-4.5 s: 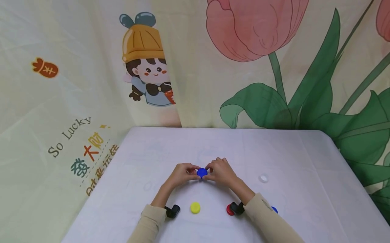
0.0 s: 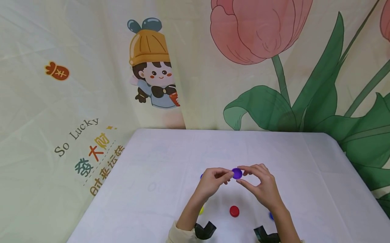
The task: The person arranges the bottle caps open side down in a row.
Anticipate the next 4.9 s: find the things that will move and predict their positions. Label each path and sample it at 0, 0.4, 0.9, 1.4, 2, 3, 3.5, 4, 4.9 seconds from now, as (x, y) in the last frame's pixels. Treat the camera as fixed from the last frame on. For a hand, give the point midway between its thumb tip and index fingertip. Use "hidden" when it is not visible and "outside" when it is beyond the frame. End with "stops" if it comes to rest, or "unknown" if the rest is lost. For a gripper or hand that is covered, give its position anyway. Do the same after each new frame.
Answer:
left hand: (223, 173) (222, 171) (224, 170) (225, 171) (225, 171) (223, 177) (223, 179) (239, 171) (253, 180)
right hand: (227, 173) (228, 173) (229, 171) (229, 171) (229, 170) (227, 177) (228, 179) (251, 170) (258, 181)

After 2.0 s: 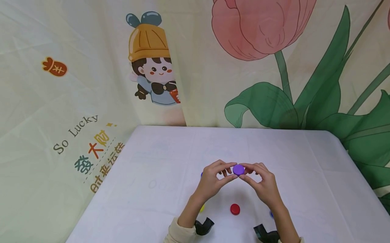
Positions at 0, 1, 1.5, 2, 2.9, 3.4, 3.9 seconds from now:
purple bottle cap: (239, 169) (236, 176) (237, 178) (237, 179) (236, 179) hidden hidden
white bottle cap: (269, 178) (269, 178) (269, 178) (269, 178) (269, 179) (267, 170) (262, 171)
left hand: (226, 169) (224, 175) (224, 177) (240, 169) (254, 179) (252, 169) (247, 171)
right hand: (230, 169) (227, 175) (229, 177) (252, 169) (259, 180) (257, 170) (253, 171)

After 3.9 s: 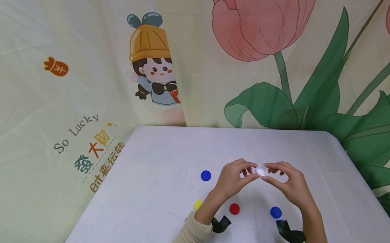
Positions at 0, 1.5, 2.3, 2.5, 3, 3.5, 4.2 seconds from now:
white bottle cap: (261, 170) (259, 171) (262, 173) (261, 173) (261, 170) (271, 168) (271, 181)
left hand: (247, 171) (243, 170) (247, 171) (248, 170) (247, 169) (256, 167) (257, 181)
right hand: (252, 170) (248, 170) (251, 170) (251, 170) (251, 170) (262, 168) (262, 182)

